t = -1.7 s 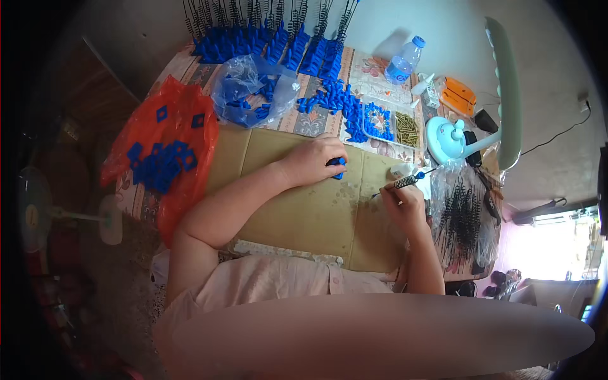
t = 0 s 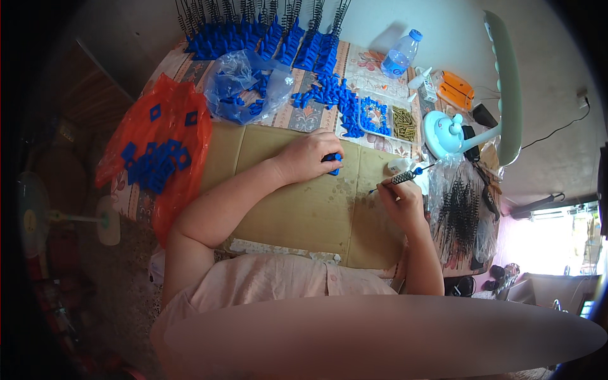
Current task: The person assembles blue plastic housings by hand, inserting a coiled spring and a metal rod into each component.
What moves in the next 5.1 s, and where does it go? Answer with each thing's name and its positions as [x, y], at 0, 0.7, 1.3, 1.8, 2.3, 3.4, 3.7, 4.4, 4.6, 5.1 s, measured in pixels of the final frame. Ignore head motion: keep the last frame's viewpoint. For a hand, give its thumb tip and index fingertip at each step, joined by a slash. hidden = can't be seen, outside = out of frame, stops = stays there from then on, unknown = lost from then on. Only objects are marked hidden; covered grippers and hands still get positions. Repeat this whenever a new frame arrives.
pile of blue square plastic frames: [157, 164] [157, 164] [157, 164] [157, 164] [159, 161] [171, 153] [171, 159] [171, 159] [169, 155] [167, 142]
blue square plastic frame: [191, 119] [191, 119] [191, 119] [191, 119] [191, 119] [191, 119] [191, 119] [185, 118] [157, 133] hidden

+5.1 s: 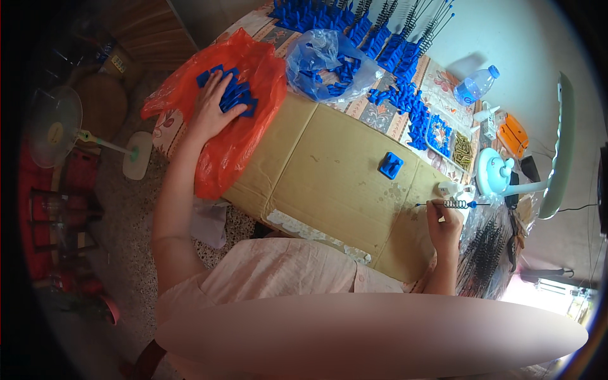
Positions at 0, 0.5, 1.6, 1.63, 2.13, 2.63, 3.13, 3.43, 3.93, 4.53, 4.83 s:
black spring and rod assembly with blue tips: [453, 203] [450, 203] [447, 199] [447, 199] [449, 199] [454, 202] [457, 207] [457, 204] [458, 203] [452, 200] [449, 189]
left hand: [243, 108]/[230, 73] [291, 107]/[296, 73] [432, 203]/[434, 197] [432, 203]/[434, 197] [434, 204]/[434, 195] [437, 206]/[437, 199] [439, 209]/[440, 202] [439, 208]/[441, 201] [439, 207]/[441, 200] [436, 205]/[435, 198] [436, 200]/[436, 192]

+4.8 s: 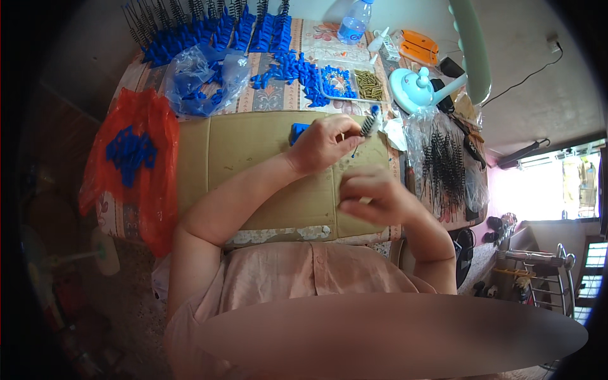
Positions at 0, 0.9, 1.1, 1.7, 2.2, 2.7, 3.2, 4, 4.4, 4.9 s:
black spring and rod assembly with blue tips: [367, 127] [370, 129] [367, 136] [339, 162] [337, 162] stops
small white glue bottle: [373, 125] [373, 125] [373, 125] [373, 125] [373, 125] [373, 125] [373, 125] [353, 138] [342, 123] [338, 131]
left hand: [361, 144]/[357, 137] [354, 144]/[359, 138] [326, 132]/[325, 118] [301, 139]/[298, 131] [296, 140]/[293, 132] stops
right hand: [340, 208]/[347, 202] [366, 136]/[366, 133] [365, 145]/[366, 144] [341, 171]/[346, 159] [339, 175]/[343, 159] [356, 161]/[363, 153] [377, 137]/[389, 135] [351, 147]/[353, 132] [341, 134]/[338, 116] [342, 141]/[334, 124]

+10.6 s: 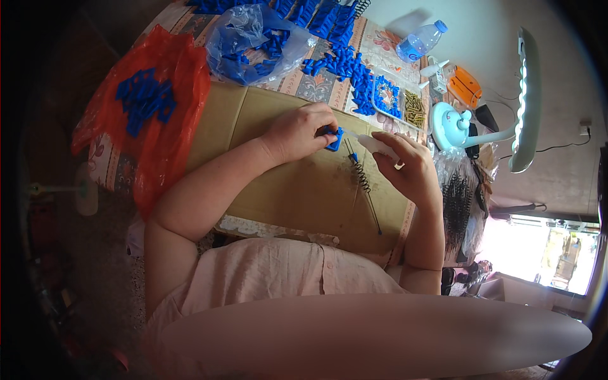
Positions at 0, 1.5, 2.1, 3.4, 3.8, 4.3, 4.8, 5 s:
black spring and rod assembly with blue tips: [363, 179] [363, 179] [363, 179] [363, 179] [363, 179] [363, 179] [371, 181] [375, 193]
small white glue bottle: [377, 145] [377, 147] [396, 142] [412, 134] stops
left hand: [330, 139]/[330, 130] [330, 139]/[330, 130] [332, 139]/[331, 129] [329, 136]/[327, 130] [331, 138]/[328, 129] [330, 139]/[330, 128] [340, 137]/[345, 129] [348, 171]/[361, 167]
right hand: [378, 156]/[377, 137] [378, 155]/[377, 137] [392, 150]/[391, 130] [409, 138]/[416, 126] [410, 140]/[422, 126] [364, 184]/[376, 179] [368, 187]/[377, 183] [371, 196]/[373, 195]

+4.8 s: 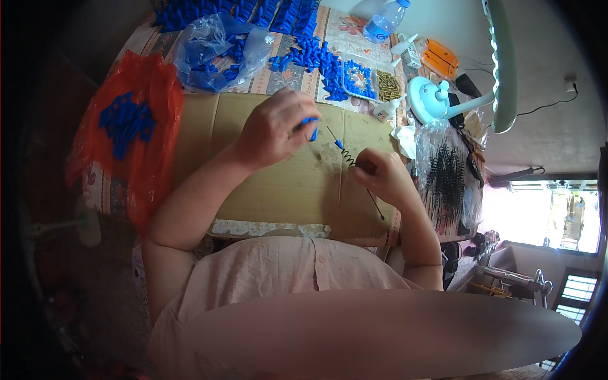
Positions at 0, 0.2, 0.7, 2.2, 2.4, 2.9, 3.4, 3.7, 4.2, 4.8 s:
black spring and rod assembly with blue tips: [352, 164] [355, 174] [367, 172] [364, 111] [356, 108] [353, 106] [342, 103] [344, 104] [364, 108] [350, 108]
left hand: [313, 125]/[316, 117] [327, 158]/[337, 151] [328, 158]/[336, 152] [300, 130]/[301, 113] [304, 137]/[302, 118] [303, 136]/[303, 120] [306, 134]/[303, 120] [307, 131]/[306, 121] unknown
right hand: [352, 171]/[361, 166] [355, 179]/[357, 178] [366, 159]/[358, 159] [335, 122]/[338, 116] [329, 120]/[333, 116] [328, 119]/[330, 116] [323, 120]/[327, 117] [327, 120]/[328, 115] [337, 119]/[339, 115] [328, 121]/[331, 118]

